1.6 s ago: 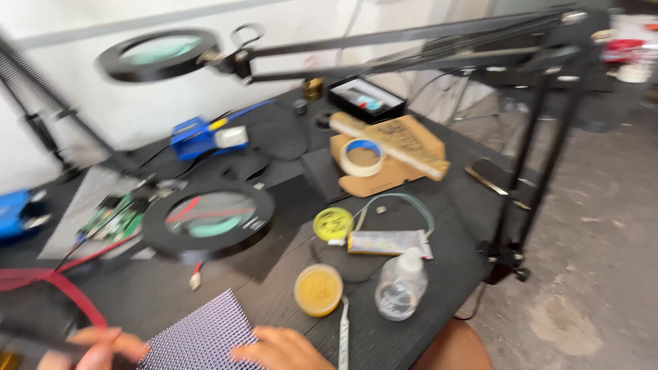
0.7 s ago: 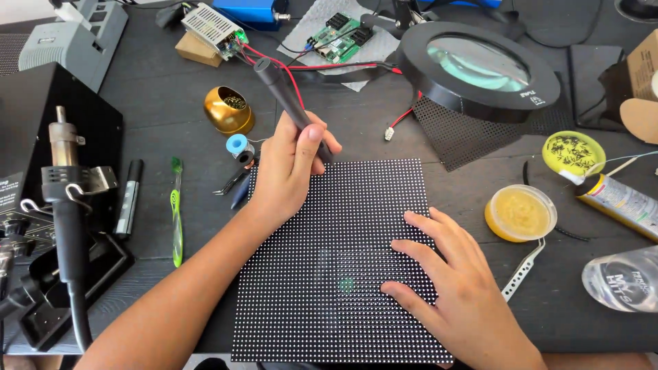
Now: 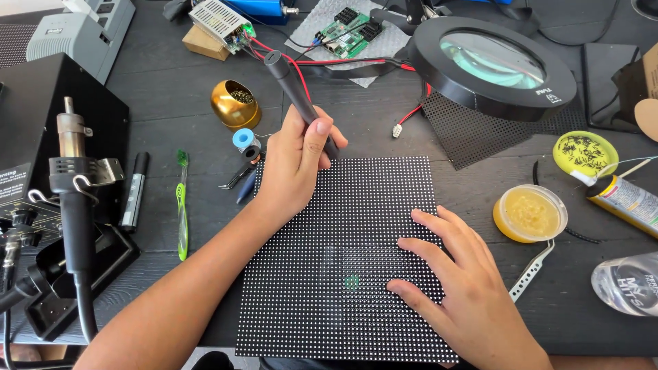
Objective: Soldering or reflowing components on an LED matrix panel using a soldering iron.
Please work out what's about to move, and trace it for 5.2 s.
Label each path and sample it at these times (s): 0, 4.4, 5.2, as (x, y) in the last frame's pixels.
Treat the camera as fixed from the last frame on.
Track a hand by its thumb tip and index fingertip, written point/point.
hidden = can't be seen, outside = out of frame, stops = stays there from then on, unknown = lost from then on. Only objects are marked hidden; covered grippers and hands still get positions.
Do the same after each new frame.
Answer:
dark gray pen-shaped electric screwdriver: (304, 106) (320, 105) (322, 100)
left hand: (321, 119)/(327, 132) (340, 114)/(351, 142) (341, 119)/(343, 129)
right hand: (395, 287)/(401, 247) (451, 241)/(437, 233) (397, 289)/(403, 248)

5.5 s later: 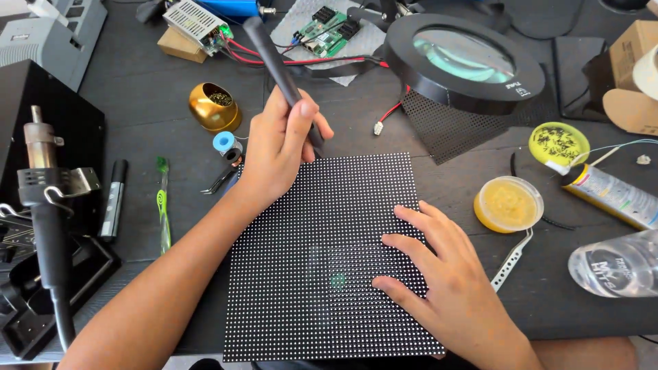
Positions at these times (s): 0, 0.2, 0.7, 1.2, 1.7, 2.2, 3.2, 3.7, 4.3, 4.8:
dark gray pen-shaped electric screwdriver: (286, 85) (295, 83) (313, 90) (319, 94) (329, 96) (325, 94) (325, 94) (325, 98) stops
left hand: (306, 104)/(311, 116) (315, 100)/(322, 113) (329, 109)/(332, 118) (336, 114)/(336, 122) (344, 114)/(343, 121) (342, 116)/(341, 124) stops
right hand: (378, 284)/(383, 241) (374, 293)/(382, 241) (368, 303)/(373, 244) (367, 296)/(373, 242) stops

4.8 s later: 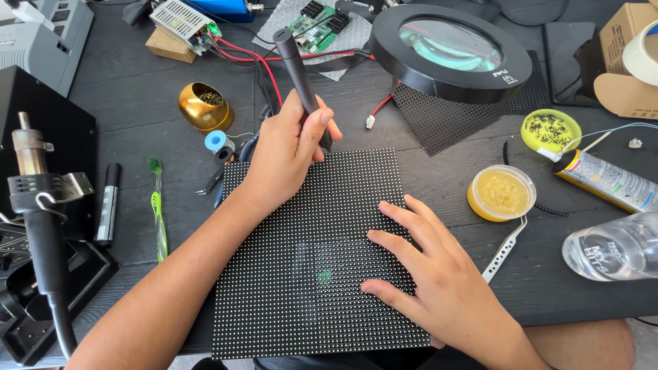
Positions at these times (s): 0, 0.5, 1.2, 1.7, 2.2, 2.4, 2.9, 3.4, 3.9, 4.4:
dark gray pen-shaped electric screwdriver: (306, 92) (302, 102) (302, 109) (308, 110) (322, 108) (323, 108) (320, 109) (319, 109) (317, 114) (310, 124)
left hand: (326, 111)/(327, 120) (321, 125)/(324, 134) (320, 127)/(323, 138) (329, 131)/(329, 140) (337, 136)/(335, 141) (336, 134)/(335, 141) (336, 134)/(335, 141) (335, 136)/(334, 143) (334, 136)/(335, 143) (331, 137)/(343, 156)
right hand: (366, 285)/(370, 238) (365, 285)/(369, 236) (364, 284)/(368, 233) (364, 284)/(368, 234) (367, 285)/(371, 235) (367, 285)/(371, 235) (366, 285)/(370, 234) (366, 285)/(369, 235) (366, 289)/(370, 237) (408, 246)/(400, 213)

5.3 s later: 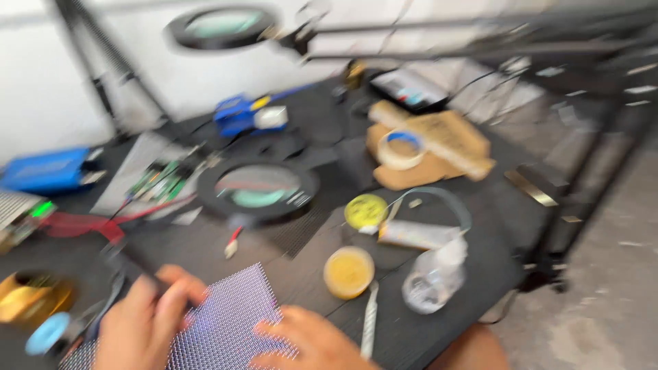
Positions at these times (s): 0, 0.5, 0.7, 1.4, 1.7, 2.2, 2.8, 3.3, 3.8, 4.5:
dark gray pen-shaped electric screwdriver: (147, 275) (129, 285) (130, 292) (134, 298) (136, 298) (150, 299) (146, 297) (146, 296) (142, 297) (140, 297)
left hand: (178, 286)/(196, 297) (155, 296)/(164, 299) (158, 306)/(163, 314) (161, 308)/(162, 315) (164, 310)/(163, 315) (172, 312)/(172, 314) (168, 309)/(171, 315) stops
right hand: (279, 356)/(258, 352) outside stops

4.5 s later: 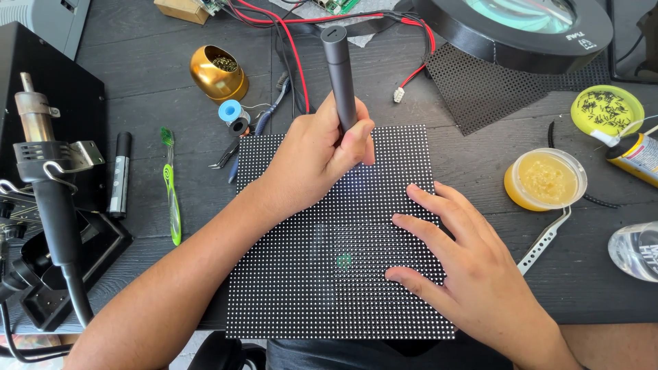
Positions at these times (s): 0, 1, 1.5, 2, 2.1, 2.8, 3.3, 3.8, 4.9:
dark gray pen-shaped electric screwdriver: (344, 99) (345, 102) (348, 116) (347, 124) (347, 126) (349, 129) (362, 146) (360, 147) (357, 135)
left hand: (368, 125)/(365, 130) (368, 130)/(362, 134) (371, 147)/(363, 146) (370, 148)/(364, 147) (370, 149)/(364, 148) (371, 155)/(365, 152) (376, 166)/(363, 169) (381, 169)/(367, 174) (379, 161)/(365, 169)

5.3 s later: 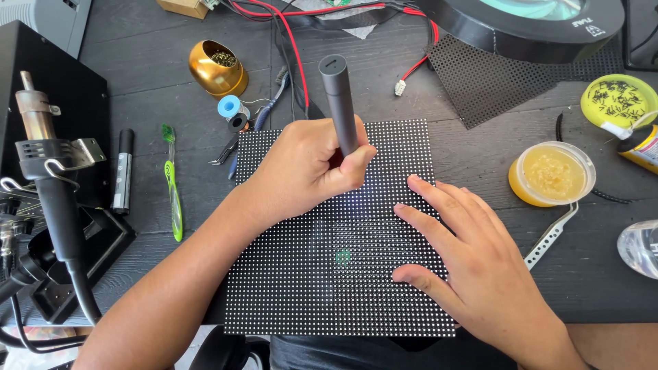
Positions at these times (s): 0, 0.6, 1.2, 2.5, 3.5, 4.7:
dark gray pen-shaped electric screwdriver: (344, 122) (341, 129) (345, 139) (347, 148) (359, 153) (351, 126)
left hand: (369, 150)/(360, 160) (367, 153)/(356, 164) (368, 159)/(357, 167) (372, 175)/(360, 183) (385, 188)/(375, 189) (379, 159)/(375, 159)

